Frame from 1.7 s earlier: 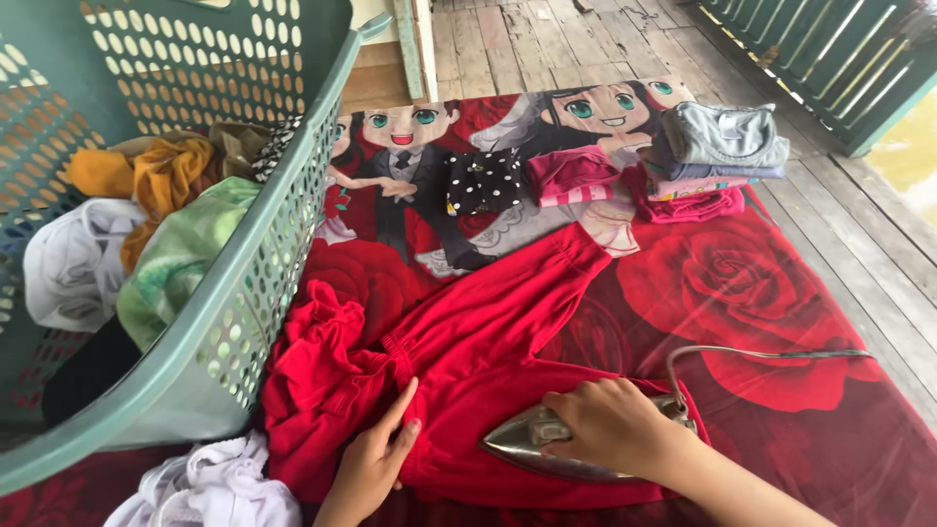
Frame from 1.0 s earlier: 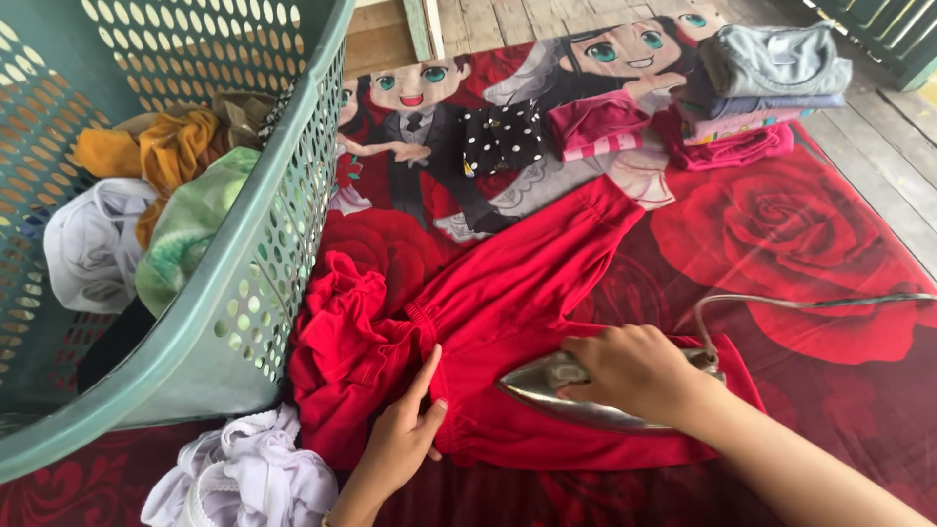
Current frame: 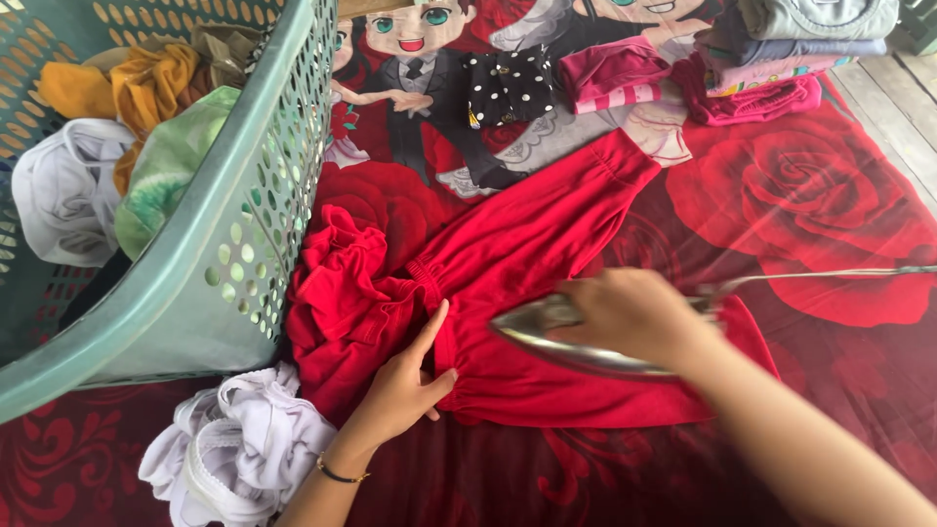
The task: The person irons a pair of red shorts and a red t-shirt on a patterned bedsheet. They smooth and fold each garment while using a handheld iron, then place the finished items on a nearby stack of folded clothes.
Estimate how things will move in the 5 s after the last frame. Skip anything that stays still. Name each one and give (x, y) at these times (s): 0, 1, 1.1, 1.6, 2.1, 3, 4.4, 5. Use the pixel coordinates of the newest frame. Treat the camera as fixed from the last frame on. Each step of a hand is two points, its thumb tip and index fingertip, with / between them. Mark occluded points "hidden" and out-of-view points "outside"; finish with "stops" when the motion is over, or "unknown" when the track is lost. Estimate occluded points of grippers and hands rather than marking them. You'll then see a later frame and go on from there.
metal clothes iron: (597, 334) (573, 347) (572, 344) (544, 255) (587, 221) (561, 229) (605, 192) (560, 233)
left hand: (455, 380)/(441, 300) (425, 243)/(410, 238) (425, 241)/(412, 241) (413, 274)/(409, 232) (422, 267)/(410, 227) (424, 245)/(392, 197) (460, 335)/(485, 299) (456, 352)/(430, 351)
right hand: (550, 331)/(573, 308) (528, 353)/(548, 318) (530, 352)/(551, 320) (508, 265)/(503, 235) (556, 234)/(556, 210) (525, 239)/(537, 210) (575, 196)/(583, 172) (534, 245)/(529, 221)

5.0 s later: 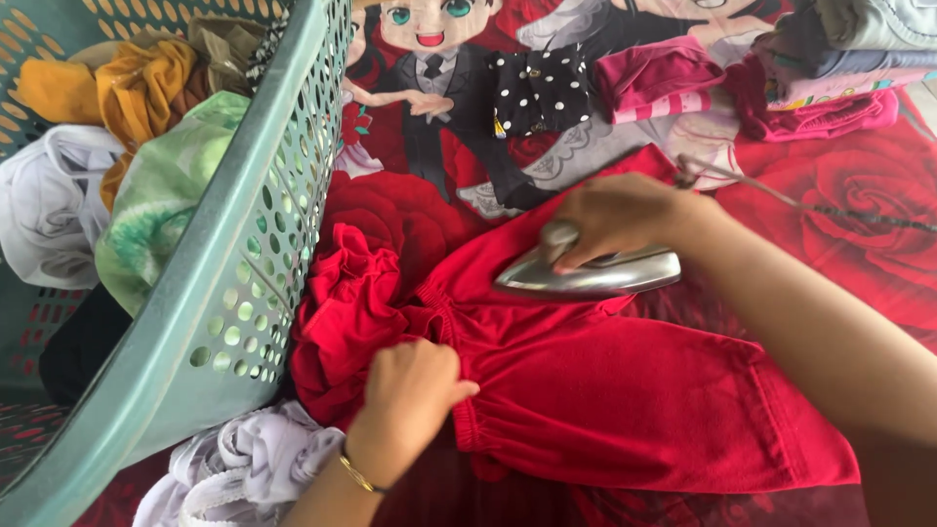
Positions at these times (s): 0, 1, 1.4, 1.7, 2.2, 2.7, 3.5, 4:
metal clothes iron: (593, 263) (623, 272) (593, 256) (541, 272) (609, 241) (527, 269) (632, 251) (728, 215)
left hand: (470, 388)/(441, 385) (509, 219)/(499, 215) (468, 233)/(444, 245) (432, 271)/(424, 269) (442, 304)/(435, 239) (464, 370)/(448, 328) (480, 452)/(472, 346) (475, 461)/(464, 344)
right hand: (563, 277)/(556, 247) (588, 275)/(600, 244) (550, 264)/(565, 226) (500, 283)/(516, 244) (571, 247)/(572, 210) (495, 272)/(506, 237) (597, 257)/(615, 224) (681, 189)/(723, 172)

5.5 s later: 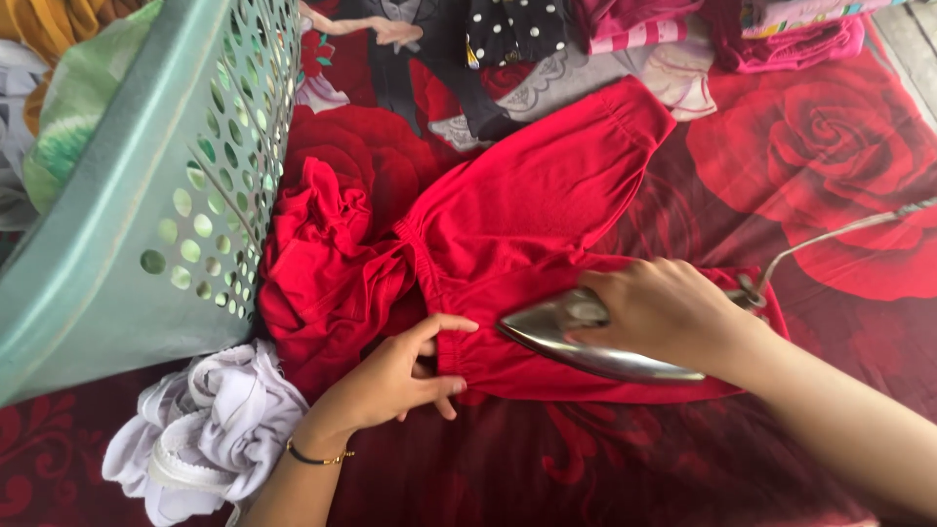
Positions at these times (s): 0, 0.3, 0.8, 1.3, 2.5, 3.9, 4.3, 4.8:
metal clothes iron: (615, 334) (645, 349) (597, 373) (620, 360) (664, 305) (896, 90) (903, 143) (914, 144)
crumpled red t-shirt: (329, 275) (329, 275) (329, 275) (329, 275) (329, 275) (329, 275) (329, 275) (314, 256)
left hand: (459, 386)/(472, 334) (455, 379)/(463, 322) (451, 375)/(451, 306) (451, 365)/(453, 305) (437, 343)/(448, 291) (425, 335)/(437, 287) (417, 340)/(434, 298) (397, 307)/(401, 268)
right hand: (569, 340)/(592, 303) (599, 366)/(600, 319) (548, 390)/(556, 339) (567, 370)/(572, 306) (613, 320)/(608, 264) outside/(925, 142) (934, 175)/(898, 195) (897, 188)/(900, 192)

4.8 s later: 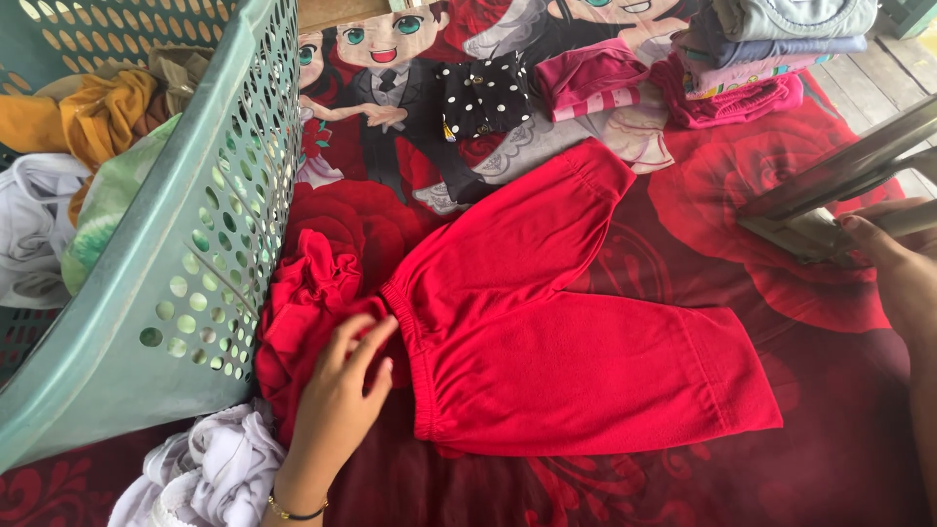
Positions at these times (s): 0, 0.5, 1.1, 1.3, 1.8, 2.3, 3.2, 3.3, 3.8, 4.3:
red shorts: (545, 305) (545, 305) (551, 300) (513, 240) (503, 243) (500, 247) (537, 312) (548, 315) (555, 313) (546, 320)
left hand: (391, 364)/(394, 327) (365, 379)/(369, 336) (413, 365)/(417, 351) (387, 280)/(391, 268) (409, 316)/(402, 267) (411, 311)/(360, 258) (408, 322)/(390, 289) (436, 360)/(434, 346) (402, 364)/(403, 352) (404, 360)/(402, 347)
right hand: (854, 227)/(858, 231) (885, 278)/(871, 263) (712, 284)/(694, 247) (633, 153)/(629, 164) (615, 171)/(613, 169) (605, 183)/(624, 178) (646, 219)/(656, 209) (641, 226)/(645, 203) (680, 209)/(678, 201) (641, 220)/(643, 212)

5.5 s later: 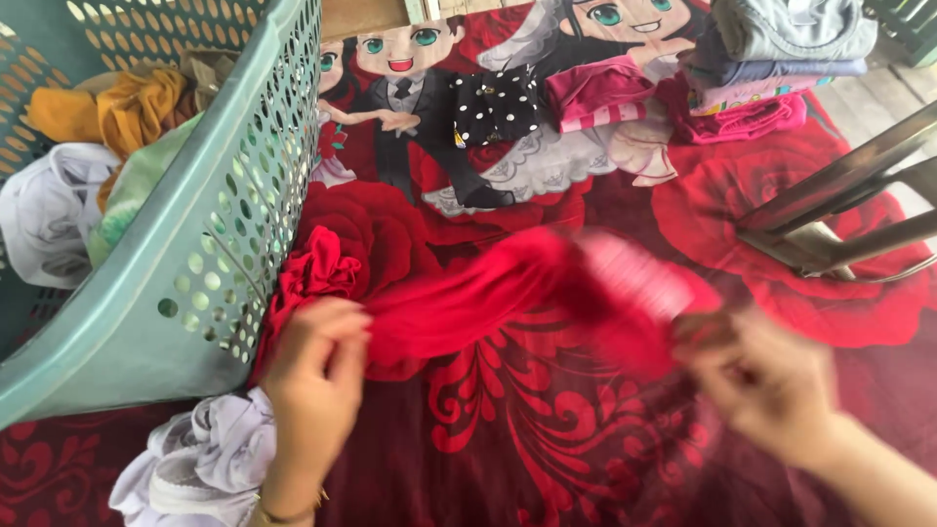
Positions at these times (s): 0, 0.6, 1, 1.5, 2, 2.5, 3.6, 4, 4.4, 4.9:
metal clothes iron: (837, 205) (837, 205) (837, 205) (837, 205) (837, 205) (834, 200) (552, 306) (595, 315) (545, 307) (580, 341)
red shorts: (527, 285) (565, 203) (555, 298) (537, 322) stops
left hand: (357, 327)/(354, 320) (375, 260)/(376, 251) (411, 387)/(416, 376) (501, 351)/(509, 333) (488, 342)/(467, 275) (433, 301)/(424, 285) (446, 384)/(422, 334) (452, 392)/(423, 325) stops
right hand: (747, 332)/(747, 337) (763, 175)/(762, 160) (710, 327)/(716, 317) (654, 350)/(646, 328) (650, 307)/(665, 246) (902, 217)/(891, 212) (512, 320)/(525, 283) (556, 321)/(578, 286) (503, 311)/(517, 277) (542, 348)/(563, 317)

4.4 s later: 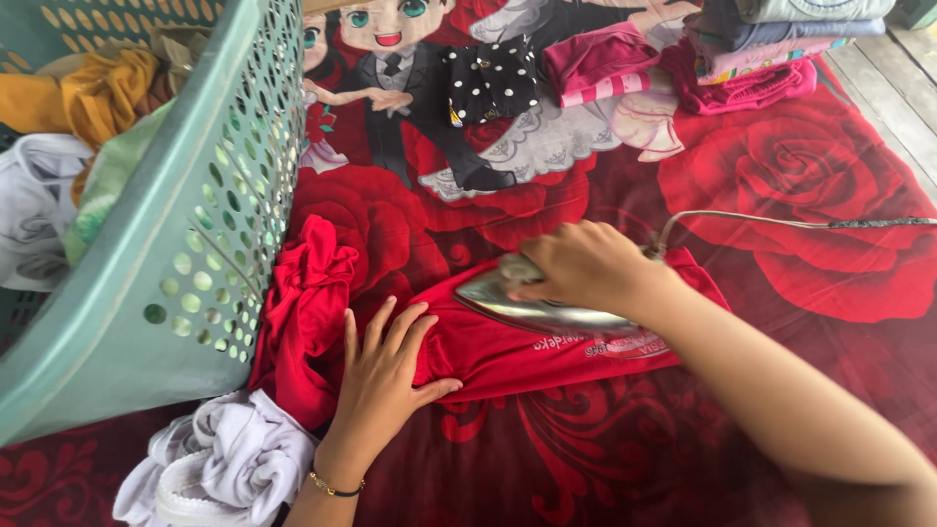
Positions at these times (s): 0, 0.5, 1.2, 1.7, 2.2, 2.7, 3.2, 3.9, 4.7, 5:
metal clothes iron: (556, 296) (595, 331) (602, 360) (561, 361) (561, 346) (599, 328) (520, 319) (511, 302) (510, 287) (604, 273)
left hand: (458, 384)/(428, 315) (458, 386)/(429, 316) (425, 343)/(406, 310) (418, 355)/(406, 302) (421, 347)/(415, 307) (426, 353)/(406, 309) (418, 347)/(409, 331) (417, 345)/(413, 321) (416, 347)/(416, 314) (417, 346)/(415, 313)
right hand: (509, 299)/(522, 262) (552, 338)/(572, 303) (570, 374)/(585, 336) (526, 380)/(523, 327) (523, 357)/(537, 313) (565, 336)/(583, 297) (476, 323)/(502, 284) (464, 306)/(490, 270) (469, 291)/(498, 252) (567, 274)/(582, 238)

